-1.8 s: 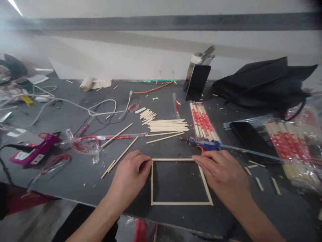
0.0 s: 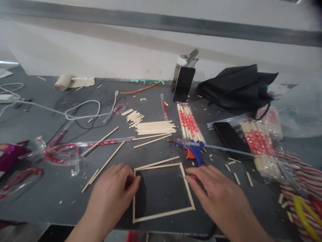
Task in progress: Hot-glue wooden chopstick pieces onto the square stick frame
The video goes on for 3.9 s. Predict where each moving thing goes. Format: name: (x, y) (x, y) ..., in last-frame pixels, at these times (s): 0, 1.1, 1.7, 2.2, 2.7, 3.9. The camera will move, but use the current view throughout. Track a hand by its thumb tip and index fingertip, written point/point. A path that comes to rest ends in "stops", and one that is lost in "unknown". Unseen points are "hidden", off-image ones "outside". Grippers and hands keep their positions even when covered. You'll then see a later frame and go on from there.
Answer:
left hand: (138, 175)/(131, 185) (132, 170)/(132, 177) stops
right hand: (190, 173)/(186, 174) (184, 160)/(183, 166) (187, 161)/(182, 159) (186, 165)/(182, 165) stops

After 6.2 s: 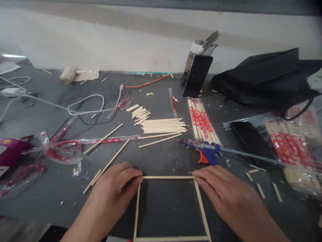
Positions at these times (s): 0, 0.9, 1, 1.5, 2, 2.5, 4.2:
wooden chopstick piece: (168, 177) (169, 177) (170, 178) (169, 180) (178, 193) stops
blue hot glue gun: (205, 149) (205, 149) (205, 149) (205, 149) (205, 149) (209, 156) hidden
left hand: (140, 177)/(144, 179) (142, 177)/(144, 178) (141, 178)/(144, 177) (139, 177)/(142, 180) (139, 178)/(141, 176) (166, 221)/(165, 215) (198, 230)/(197, 227)
right hand: (201, 178)/(192, 176) (205, 176)/(193, 175) (205, 177)/(193, 172) (203, 177)/(194, 175) (207, 180)/(196, 173) (207, 164)/(213, 164) outside/(307, 226)

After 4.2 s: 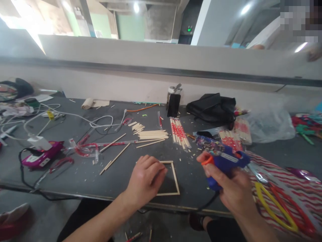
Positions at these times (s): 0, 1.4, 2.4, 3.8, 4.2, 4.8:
blue hot glue gun: (224, 160) (206, 171) (198, 166) stops
left hand: (165, 171)/(166, 173) (138, 166)/(128, 181) (131, 160)/(126, 172) (149, 147)/(145, 158) (136, 140)/(134, 136) (137, 146)/(138, 147)
right hand: (209, 164)/(202, 159) (205, 166)/(199, 175) (222, 114)/(223, 110) (198, 155)/(194, 157) (204, 160)/(199, 156) (197, 174)/(203, 177)

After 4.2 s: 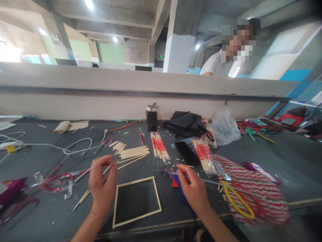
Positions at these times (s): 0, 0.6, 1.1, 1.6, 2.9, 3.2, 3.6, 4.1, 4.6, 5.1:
blue hot glue gun: (175, 179) (177, 179) (182, 179) (190, 175) (142, 186) (140, 186) stops
left hand: (115, 163)/(112, 159) (117, 169)/(119, 169) (123, 174)/(125, 176) (115, 175)/(117, 177) (111, 202)/(112, 209) (113, 203)/(114, 207) (115, 201)/(119, 198) (116, 204)/(120, 199) stops
right hand: (179, 171)/(176, 167) (177, 186)/(183, 188) (182, 177)/(181, 179) (188, 179)/(184, 172) (140, 192)/(142, 201) (137, 194)/(141, 203) (134, 195)/(139, 203) (134, 195)/(139, 202) (134, 195)/(140, 204) (134, 194)/(141, 205)

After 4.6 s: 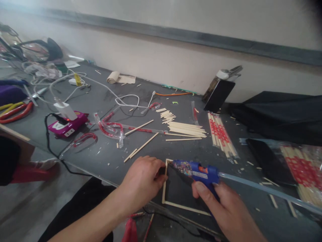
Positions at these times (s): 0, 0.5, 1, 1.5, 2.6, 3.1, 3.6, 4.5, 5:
blue hot glue gun: (201, 174) (201, 174) (201, 174) (201, 174) (204, 175) (230, 179) (245, 184) (270, 192) (267, 191)
right hand: (196, 183)/(196, 193) (196, 182)/(199, 196) (196, 180)/(199, 196) (195, 180)/(195, 188) (199, 183)/(199, 192) (220, 187)/(206, 189) unknown

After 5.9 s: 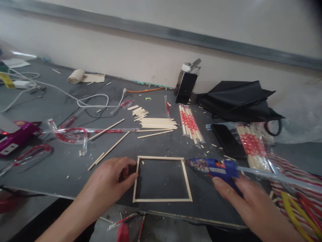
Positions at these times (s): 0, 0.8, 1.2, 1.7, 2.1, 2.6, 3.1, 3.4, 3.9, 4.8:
blue hot glue gun: (218, 169) (221, 167) (258, 170) (220, 149) (225, 161) (221, 160) (230, 167) stops
wooden chopstick piece: (155, 134) (155, 134) (155, 134) (155, 134) (156, 133) (156, 133) (172, 149) (170, 157) (159, 158) (161, 158)
left hand: (135, 173)/(136, 166) (134, 173)/(136, 166) (135, 172)/(135, 167) (141, 138)/(142, 139) (139, 135)/(139, 138) (136, 138)/(137, 140) (144, 151)/(143, 155) (143, 159)/(144, 164) (132, 162)/(136, 164) (135, 161)/(139, 168)
right hand: (214, 177)/(214, 181) (217, 175)/(221, 190) (245, 176)/(229, 177) (214, 156)/(218, 144) (220, 167)/(219, 154) (228, 162)/(226, 150) (208, 159)/(202, 149) (201, 160)/(192, 156) (188, 162)/(182, 159) (189, 164)/(184, 162)

